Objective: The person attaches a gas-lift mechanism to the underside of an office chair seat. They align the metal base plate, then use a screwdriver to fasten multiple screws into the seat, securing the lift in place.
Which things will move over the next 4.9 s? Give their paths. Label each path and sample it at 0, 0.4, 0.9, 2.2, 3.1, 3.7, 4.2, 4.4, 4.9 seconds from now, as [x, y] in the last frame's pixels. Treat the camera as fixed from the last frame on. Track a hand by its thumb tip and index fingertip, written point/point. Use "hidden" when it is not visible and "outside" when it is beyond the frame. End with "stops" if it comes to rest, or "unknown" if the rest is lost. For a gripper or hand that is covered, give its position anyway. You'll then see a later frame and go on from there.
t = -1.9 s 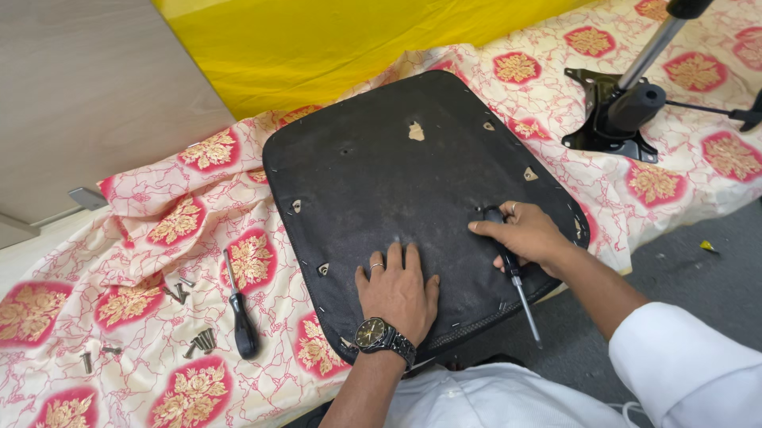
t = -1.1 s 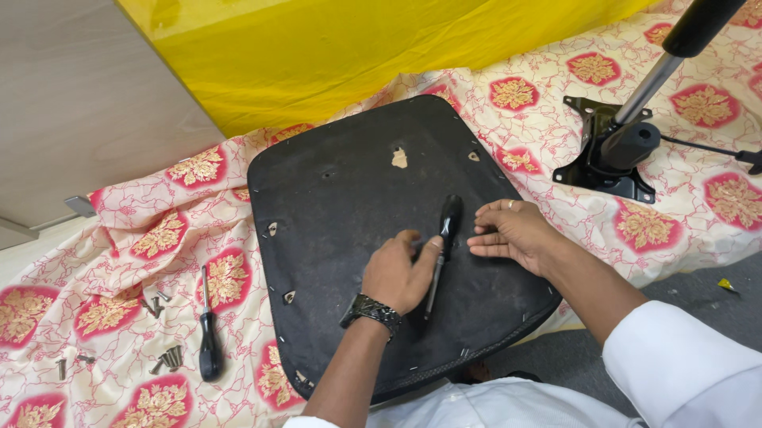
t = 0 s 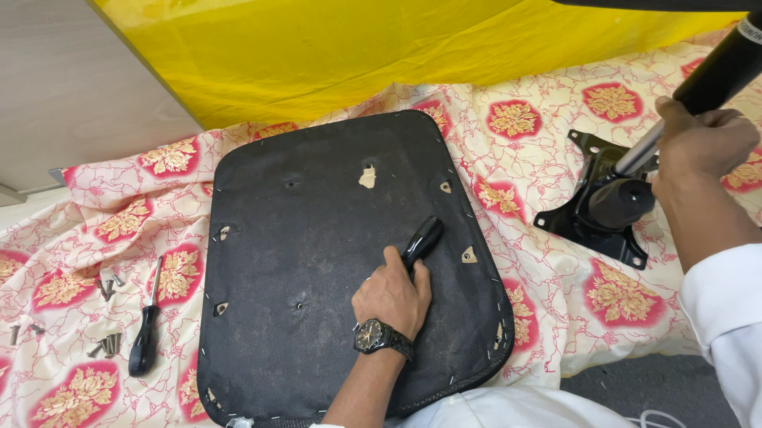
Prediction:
large black-handled screwdriver: [412, 252] [413, 252] [414, 255] [361, 294] [222, 314] [220, 309] [224, 304] stops
gas-lift assembly with metal base plate: [626, 166] [623, 167] [627, 175] [563, 183] [331, 213] [316, 202] [316, 210] [310, 210] [305, 214]
left hand: [418, 261]/[400, 271] [420, 261]/[402, 273] [421, 262]/[403, 272] [365, 307]/[355, 314] [256, 328]/[232, 344] [253, 318]/[231, 339] [251, 313]/[234, 333] stops
right hand: [663, 102]/[693, 116] [642, 102]/[664, 108] [638, 115]/[658, 121] [564, 78]/[605, 79] [277, 136]/[306, 132] [272, 129]/[308, 116] [279, 135]/[301, 132] [273, 139]/[291, 137] [270, 144]/[286, 142]

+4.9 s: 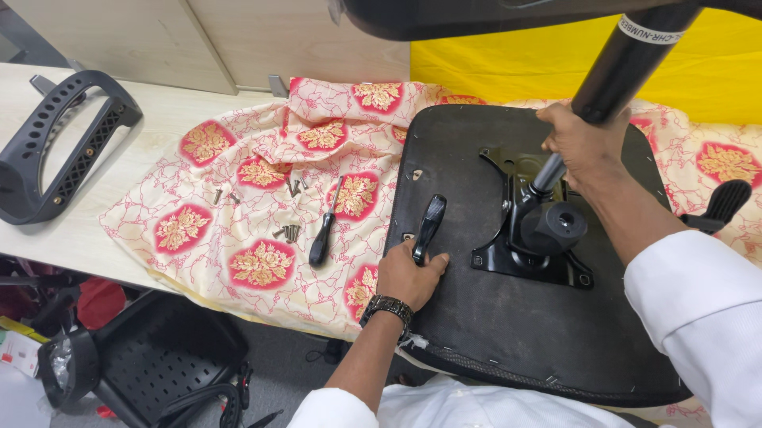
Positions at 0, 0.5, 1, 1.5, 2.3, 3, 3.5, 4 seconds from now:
large black-handled screwdriver: [425, 241] [424, 242] [435, 235] [443, 247] stops
left hand: [446, 258]/[426, 268] [441, 255]/[422, 263] [454, 260]/[447, 257] [466, 278]/[451, 264] [466, 275]/[456, 261] stops
right hand: [541, 108]/[557, 110] [620, 195]/[636, 195] [574, 288]/[589, 270] [576, 294]/[589, 267] [571, 297]/[591, 264] outside unknown

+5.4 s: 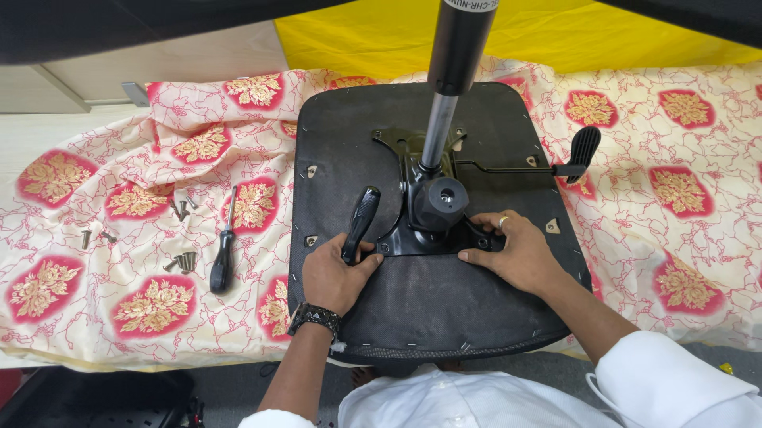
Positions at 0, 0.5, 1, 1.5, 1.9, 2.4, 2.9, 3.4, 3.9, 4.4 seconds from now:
right hand: [464, 258]/[477, 222] [645, 326]/[522, 293] [725, 349]/[668, 364] [698, 342]/[640, 353] [689, 348]/[630, 354] [678, 339]/[618, 345] [658, 333]/[596, 342] [698, 358]/[626, 371] [651, 360]/[582, 381] [648, 355]/[576, 383]

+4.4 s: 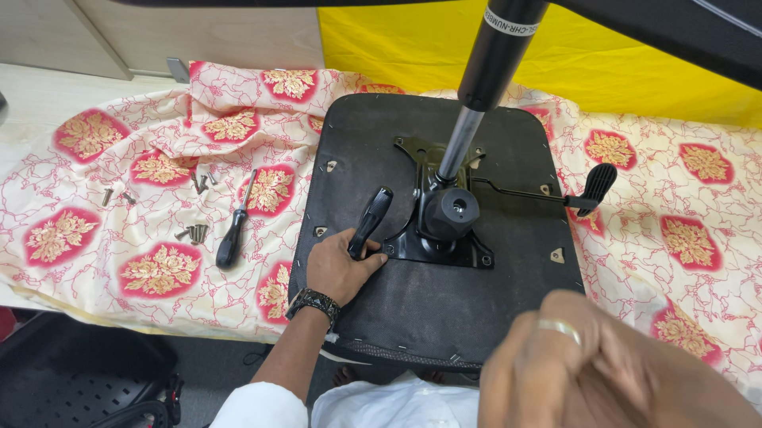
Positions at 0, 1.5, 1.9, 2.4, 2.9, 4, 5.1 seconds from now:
right hand: [622, 361]/[552, 380] [461, 261]/[485, 232] [463, 270]/[480, 236] [471, 265]/[485, 244] [479, 253]/[487, 242] stops

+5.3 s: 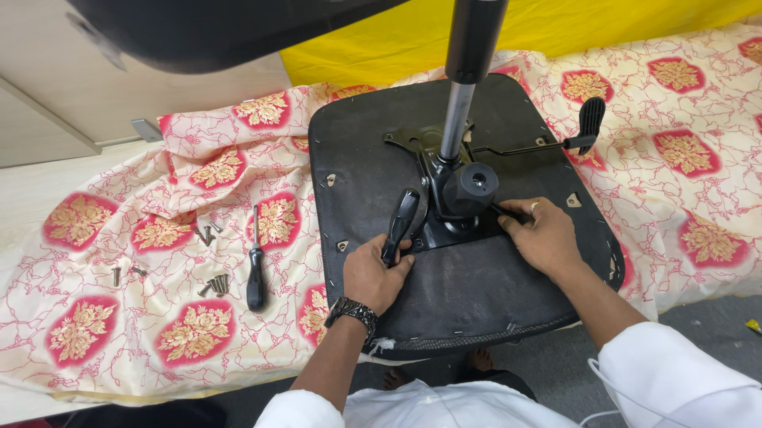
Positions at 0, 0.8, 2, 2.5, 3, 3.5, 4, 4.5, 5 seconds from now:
large black-handled screwdriver: [394, 239] [391, 236] [393, 246] [336, 219] [402, 300] [400, 303] [400, 302] [398, 308] [451, 294]
metal screw: hidden hidden [205, 287] [205, 287] [205, 287] [239, 278] [276, 268] [319, 256] [353, 246]
left hand: [411, 259]/[405, 250] [412, 253]/[405, 254] [373, 261]/[389, 274] [256, 269]/[269, 264] [195, 306]/[187, 304] [215, 288]/[205, 291] [212, 276]/[205, 281] [321, 262]/[322, 252] [358, 253]/[357, 243]
right hand: [502, 220]/[505, 206] [504, 232]/[512, 212] [396, 220]/[397, 221] [348, 202]/[364, 176] [352, 289]/[374, 292] [355, 285]/[378, 291] [355, 285]/[378, 293] [354, 291]/[380, 296] [410, 291]/[424, 290]

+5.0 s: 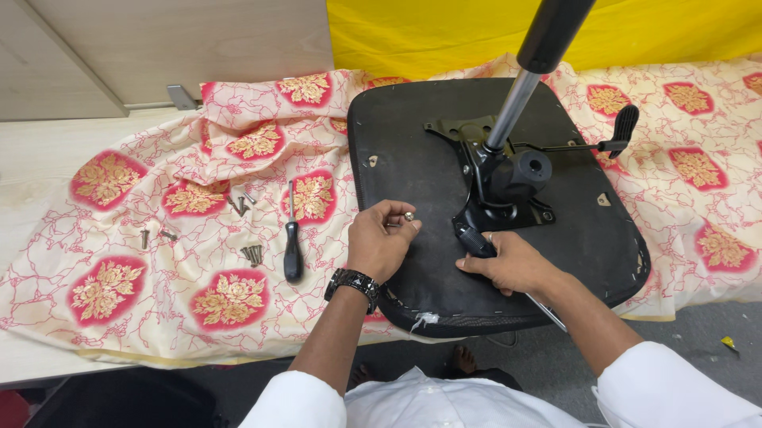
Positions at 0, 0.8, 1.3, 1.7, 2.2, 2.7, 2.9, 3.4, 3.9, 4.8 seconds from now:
large black-handled screwdriver: [500, 269] [538, 268] [537, 266] [532, 262] [520, 216] [507, 162] [501, 162] [497, 160] stops
metal screw: [408, 216] [467, 229] [466, 219] [474, 221] [468, 218] [465, 222] [467, 219] [461, 221] stops
left hand: [415, 223]/[412, 214] [469, 231]/[468, 224] [466, 219]/[462, 211] [472, 225]/[473, 216] [472, 222]/[467, 211] [475, 224]/[466, 215] stops
right hand: [459, 264]/[472, 265] [495, 256]/[502, 255] [495, 253]/[508, 255] [492, 252]/[502, 255] [503, 225]/[503, 202] [487, 163]/[500, 145] [481, 163]/[496, 146] [474, 161]/[489, 145] [474, 160]/[486, 144] [482, 174]/[490, 131]

